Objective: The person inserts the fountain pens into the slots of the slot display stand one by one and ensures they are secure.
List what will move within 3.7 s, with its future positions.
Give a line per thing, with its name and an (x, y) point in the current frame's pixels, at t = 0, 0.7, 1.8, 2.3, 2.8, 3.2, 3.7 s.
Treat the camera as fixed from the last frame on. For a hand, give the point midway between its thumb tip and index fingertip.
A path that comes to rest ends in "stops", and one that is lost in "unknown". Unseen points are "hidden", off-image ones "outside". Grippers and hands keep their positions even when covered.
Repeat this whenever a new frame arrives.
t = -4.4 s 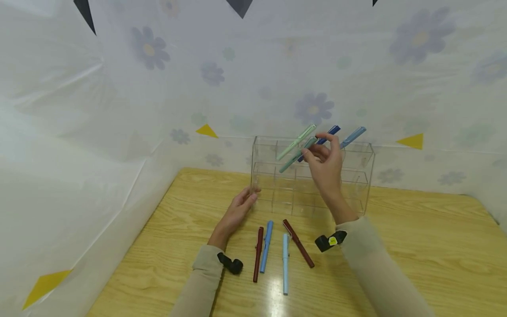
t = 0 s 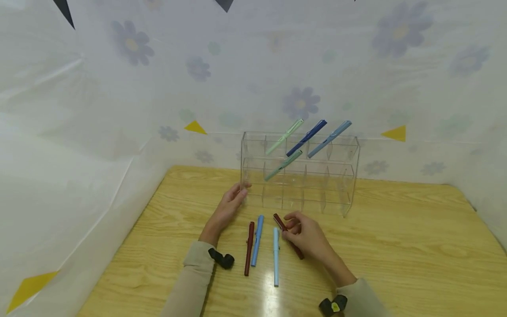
dark red fountain pen: (288, 236) (288, 231) (302, 213) (311, 203) (316, 183) (320, 161) (319, 150)
right hand: (286, 227) (287, 227) (298, 204) (308, 193) (324, 167) (333, 147) (336, 135)

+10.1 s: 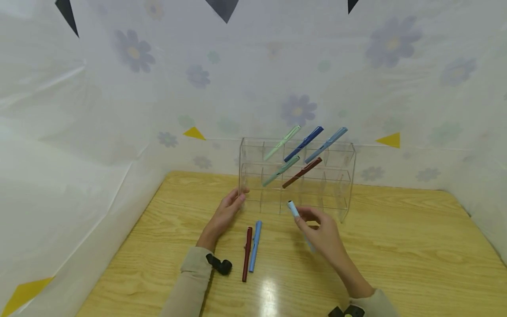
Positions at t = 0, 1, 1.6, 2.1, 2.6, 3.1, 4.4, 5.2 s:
pale blue fountain pen: (301, 225) (321, 198) (342, 164) (330, 163) (321, 172) stops
right hand: (296, 214) (335, 182) (360, 151) (348, 151) (338, 158) (340, 161) (324, 182) (277, 207)

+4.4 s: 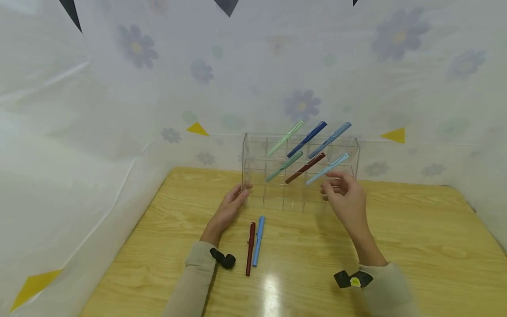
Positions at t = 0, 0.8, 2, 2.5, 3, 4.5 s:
medium blue fountain pen: (258, 241) (258, 241) (262, 240) (264, 235) (269, 226) (289, 186)
right hand: (327, 178) (280, 202) (261, 231) (264, 229) (269, 217) (299, 170)

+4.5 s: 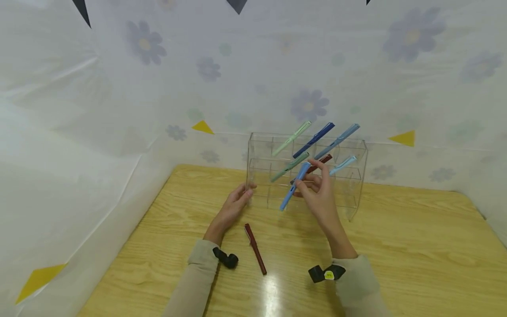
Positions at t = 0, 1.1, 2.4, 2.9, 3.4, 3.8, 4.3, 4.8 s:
medium blue fountain pen: (295, 187) (289, 185) (287, 193) stops
right hand: (305, 170) (303, 177) (302, 184) (307, 183) (306, 188) (294, 203) (274, 219) (259, 237)

